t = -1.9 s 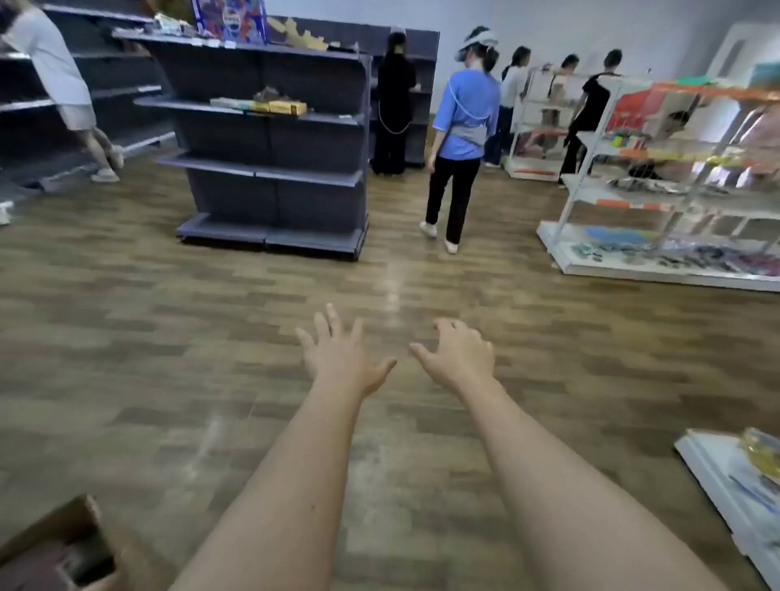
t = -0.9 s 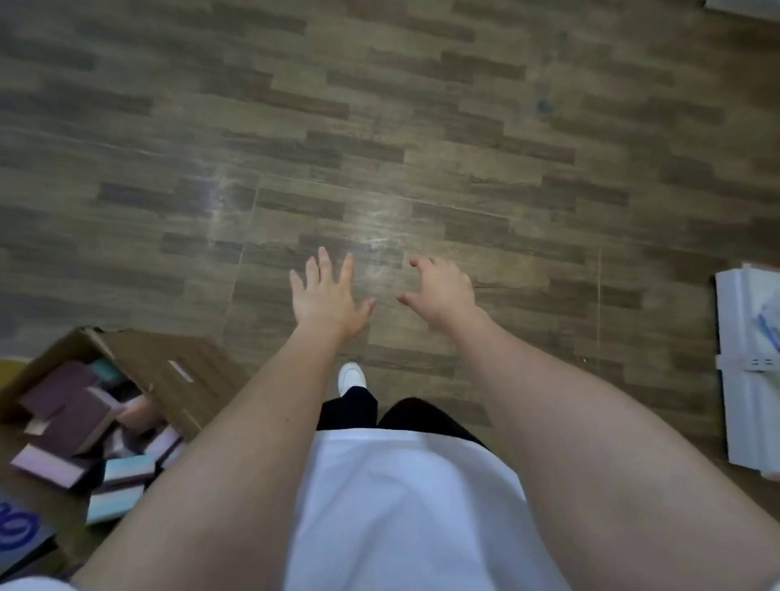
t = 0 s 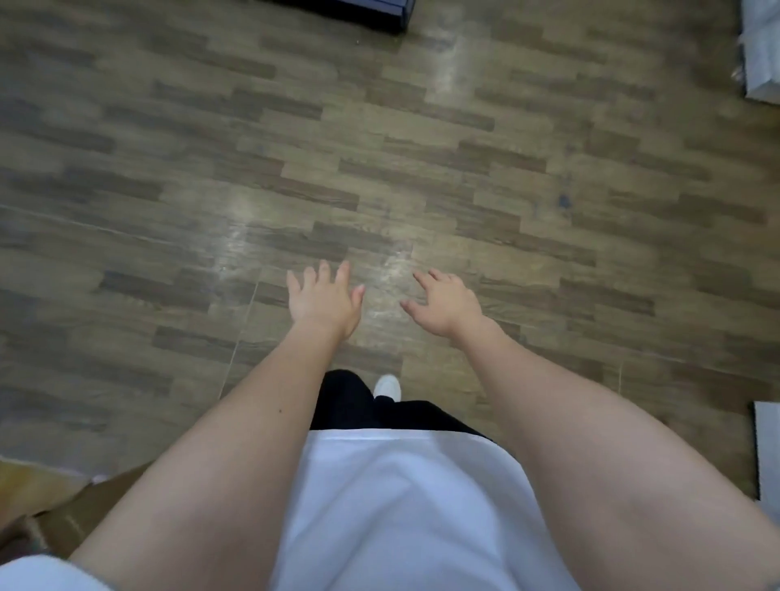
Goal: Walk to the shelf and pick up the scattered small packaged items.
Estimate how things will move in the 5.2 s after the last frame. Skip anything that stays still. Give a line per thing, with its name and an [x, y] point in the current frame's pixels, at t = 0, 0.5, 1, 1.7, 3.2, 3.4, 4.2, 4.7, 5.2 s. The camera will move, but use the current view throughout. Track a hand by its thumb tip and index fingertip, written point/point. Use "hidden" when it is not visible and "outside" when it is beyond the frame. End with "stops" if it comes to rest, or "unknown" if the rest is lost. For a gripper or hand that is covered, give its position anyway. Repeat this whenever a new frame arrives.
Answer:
left hand: [359, 282]/[342, 257] [351, 156]/[335, 143] [329, 38]/[325, 20] outside outside outside outside outside outside
right hand: [403, 297]/[415, 267] [393, 158]/[398, 150] [377, 51]/[382, 50] outside outside outside outside outside outside

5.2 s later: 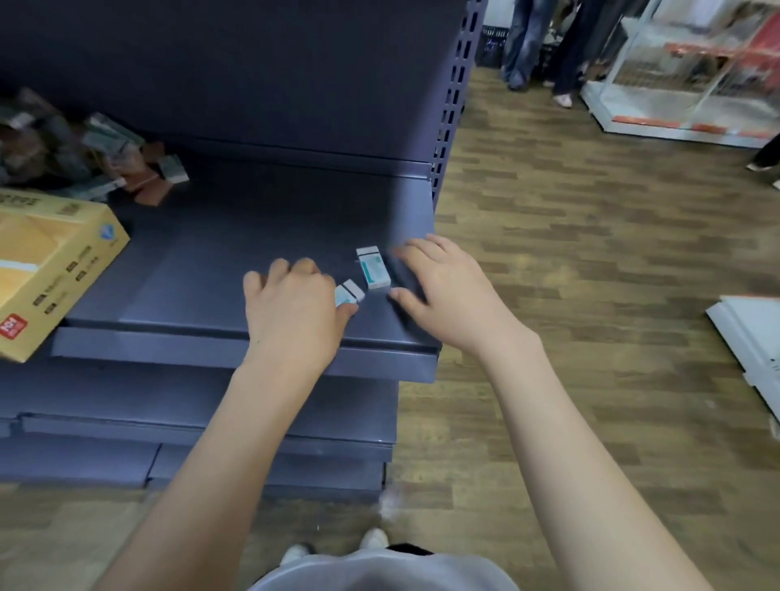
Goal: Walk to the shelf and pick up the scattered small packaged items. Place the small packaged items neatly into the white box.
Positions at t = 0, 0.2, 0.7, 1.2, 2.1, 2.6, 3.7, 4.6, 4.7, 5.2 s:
white and teal eraser: [347, 294] [312, 266] [243, 270] [89, 253] outside outside outside outside outside outside
white and teal eraser: [373, 267] [369, 267] [343, 269] [197, 238] outside outside outside outside outside outside
left hand: [355, 293]/[330, 284] [312, 269]/[293, 257] [231, 273]/[213, 257] [64, 285]/[59, 262] outside outside outside outside outside outside
right hand: [392, 288]/[395, 248] [377, 268]/[364, 230] [360, 275]/[330, 226] [209, 251]/[166, 181] outside outside outside outside outside outside

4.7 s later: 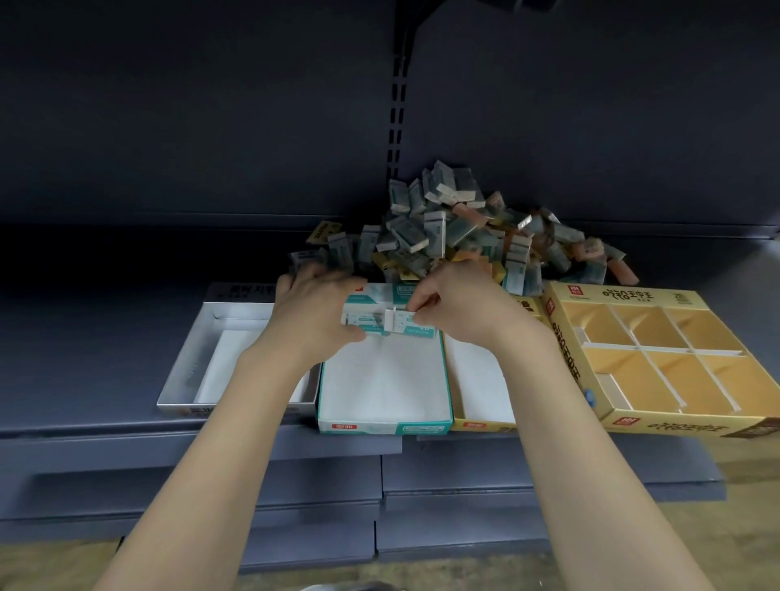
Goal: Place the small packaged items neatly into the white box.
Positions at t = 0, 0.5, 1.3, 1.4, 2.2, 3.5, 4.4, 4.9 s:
white and teal eraser: hidden hidden hidden hidden hidden [394, 209] [381, 253] [348, 259]
white and teal eraser: hidden hidden hidden hidden hidden hidden [441, 227] [414, 252]
left hand: [368, 323]/[370, 272] [366, 319]/[373, 275] [378, 314]/[373, 276] [383, 290]/[376, 263] [425, 181]/[475, 165] [381, 232]/[370, 205] [405, 254]/[395, 227] [362, 260]/[384, 239]
right hand: [421, 306]/[402, 306] [416, 311]/[416, 300] [404, 304]/[416, 283] [414, 294]/[421, 282] [545, 270]/[498, 222] [490, 224]/[483, 208] [437, 239]/[419, 203] [402, 254]/[402, 243]

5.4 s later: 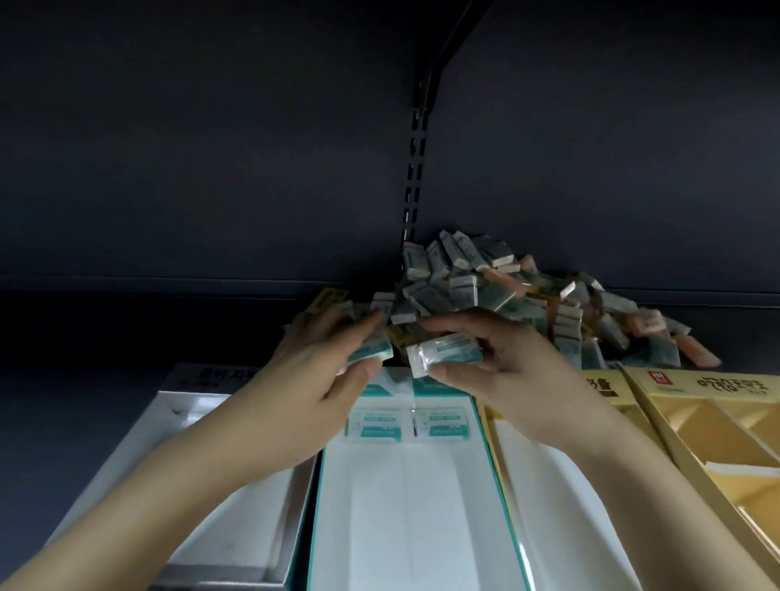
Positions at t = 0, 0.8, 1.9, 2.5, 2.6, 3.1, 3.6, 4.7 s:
white and teal eraser: [369, 349] [377, 454] [375, 450] [376, 448] [374, 455] stops
white and teal eraser: [444, 353] [446, 419] [443, 444] stops
white and teal eraser: [429, 300] [429, 300] [429, 300] [429, 300] [429, 300] [429, 300] [405, 305] [381, 325]
white and teal eraser: [463, 292] [463, 292] [463, 292] [463, 292] [463, 292] [463, 292] hidden [476, 336]
left hand: [389, 360]/[400, 294] [403, 454]/[414, 413] [411, 468]/[393, 372] [431, 477]/[395, 353] [426, 394]/[403, 298] [411, 319]/[470, 268] [378, 314]/[397, 284] [399, 330]/[401, 281]
right hand: [424, 363]/[409, 326] [424, 433]/[417, 399] [434, 443]/[433, 422] [424, 442]/[436, 415] [459, 413]/[451, 399] [575, 378]/[513, 345] [492, 322]/[428, 272] [463, 341]/[449, 335]

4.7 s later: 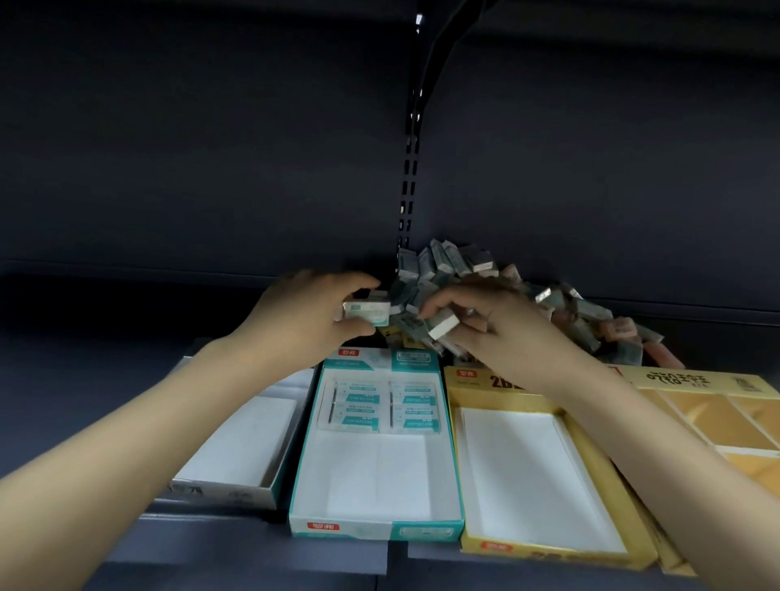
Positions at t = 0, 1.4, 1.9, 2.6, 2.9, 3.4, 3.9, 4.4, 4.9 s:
white and teal eraser: [367, 312] [354, 382] [356, 438] [361, 441] [354, 443] [345, 437] stops
white and teal eraser: [442, 323] [416, 391] [435, 408] [415, 418] [414, 420] [402, 437] [400, 443] [409, 445] [409, 445]
left hand: [380, 316]/[386, 277] [368, 387]/[397, 354] [376, 440]/[388, 404] [364, 429]/[381, 410] [365, 428]/[381, 405] [327, 397]/[343, 352] [318, 394]/[344, 372] [373, 304]/[422, 263] [428, 267]/[475, 237]
right hand: [431, 326]/[415, 318] [405, 409]/[390, 384] [426, 420]/[417, 390] [403, 422]/[394, 388] [400, 427]/[392, 389] [401, 431]/[394, 409] [395, 459]/[402, 432] [478, 378]/[434, 341] [548, 334]/[481, 307]

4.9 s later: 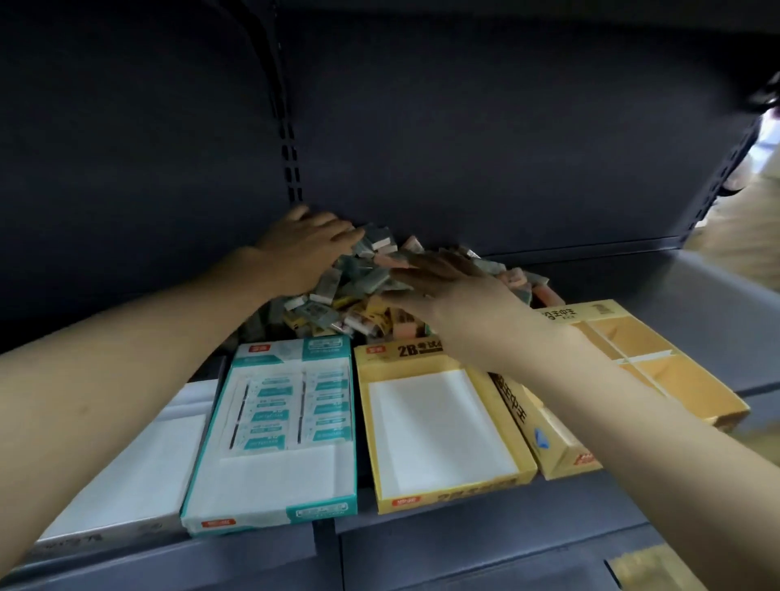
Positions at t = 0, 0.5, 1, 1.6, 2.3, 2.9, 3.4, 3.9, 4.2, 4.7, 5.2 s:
white and teal eraser: hidden [354, 250] [298, 244] [272, 267] [265, 321] [258, 353] [253, 354] [271, 386] [262, 373] [270, 381] [266, 387]
white and teal eraser: hidden hidden hidden [362, 226] [323, 313] [317, 322] [320, 335] [324, 374] stops
left hand: [328, 253]/[368, 216] [330, 249]/[339, 245] [277, 240]/[280, 243] [251, 279]/[245, 268] [262, 332]/[279, 290] [271, 356]/[283, 323] [262, 337]/[291, 328] [281, 367]/[291, 364] [295, 387]/[293, 346] [277, 390]/[287, 330] [284, 335]/[276, 272]
right hand: [436, 299]/[377, 285] [420, 265]/[376, 235] [354, 244]/[340, 222] [382, 238]/[359, 206] [333, 306]/[336, 321] [313, 319]/[322, 319] [320, 329]/[321, 319] [318, 369]/[329, 365] [317, 365]/[324, 365] [321, 383]/[317, 363] [300, 338]/[307, 333]

